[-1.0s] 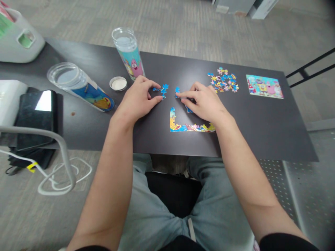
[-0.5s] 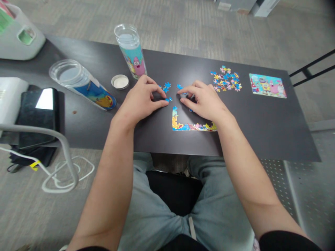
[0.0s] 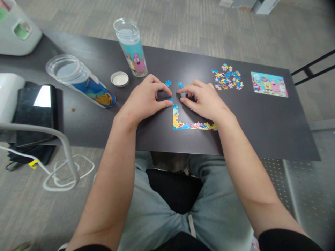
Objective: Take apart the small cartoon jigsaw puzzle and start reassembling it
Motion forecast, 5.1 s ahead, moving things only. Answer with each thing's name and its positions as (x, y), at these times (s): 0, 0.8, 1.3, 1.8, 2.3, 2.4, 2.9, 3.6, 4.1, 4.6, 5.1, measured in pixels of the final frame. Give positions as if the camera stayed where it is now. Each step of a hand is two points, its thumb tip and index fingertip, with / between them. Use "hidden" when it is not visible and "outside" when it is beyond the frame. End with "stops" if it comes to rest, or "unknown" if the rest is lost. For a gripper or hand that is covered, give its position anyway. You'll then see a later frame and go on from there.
small blue puzzle piece: (172, 100) (181, 99) stops
small blue puzzle piece: hidden hidden (156, 87) (159, 88) hidden hidden hidden (169, 88) (169, 88) (164, 88) (160, 88)
small blue puzzle piece: hidden hidden hidden hidden hidden hidden (203, 94) (203, 96) (197, 101) stops
left hand: (168, 103)/(169, 96) (159, 90)/(164, 87) (158, 92)/(160, 87) (163, 92)/(165, 84) (174, 94)/(177, 90) (174, 95)/(179, 91) (183, 95)/(187, 92) (182, 75)/(174, 72) (182, 119)/(173, 95) (174, 116)/(168, 95) (157, 92)/(155, 87)
right hand: (182, 100)/(177, 96) (185, 98)/(180, 92) (188, 94)/(186, 89) (194, 90)/(188, 85) (198, 87)/(191, 84) (199, 87)/(192, 84) (202, 90)/(200, 90) (203, 100)/(201, 98) (195, 104)/(197, 103) (197, 98)/(200, 99) (202, 92)/(199, 93)

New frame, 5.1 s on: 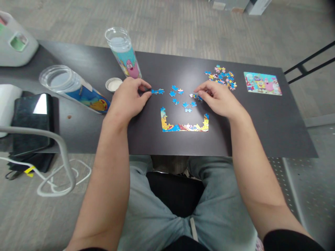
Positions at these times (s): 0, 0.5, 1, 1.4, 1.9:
small blue puzzle piece: (154, 92) (158, 96) (161, 96) (160, 97) (160, 98)
left hand: (152, 96)/(150, 91) (156, 96)/(157, 95) (161, 98)/(160, 96) (162, 97)/(156, 95) (162, 98)/(157, 98)

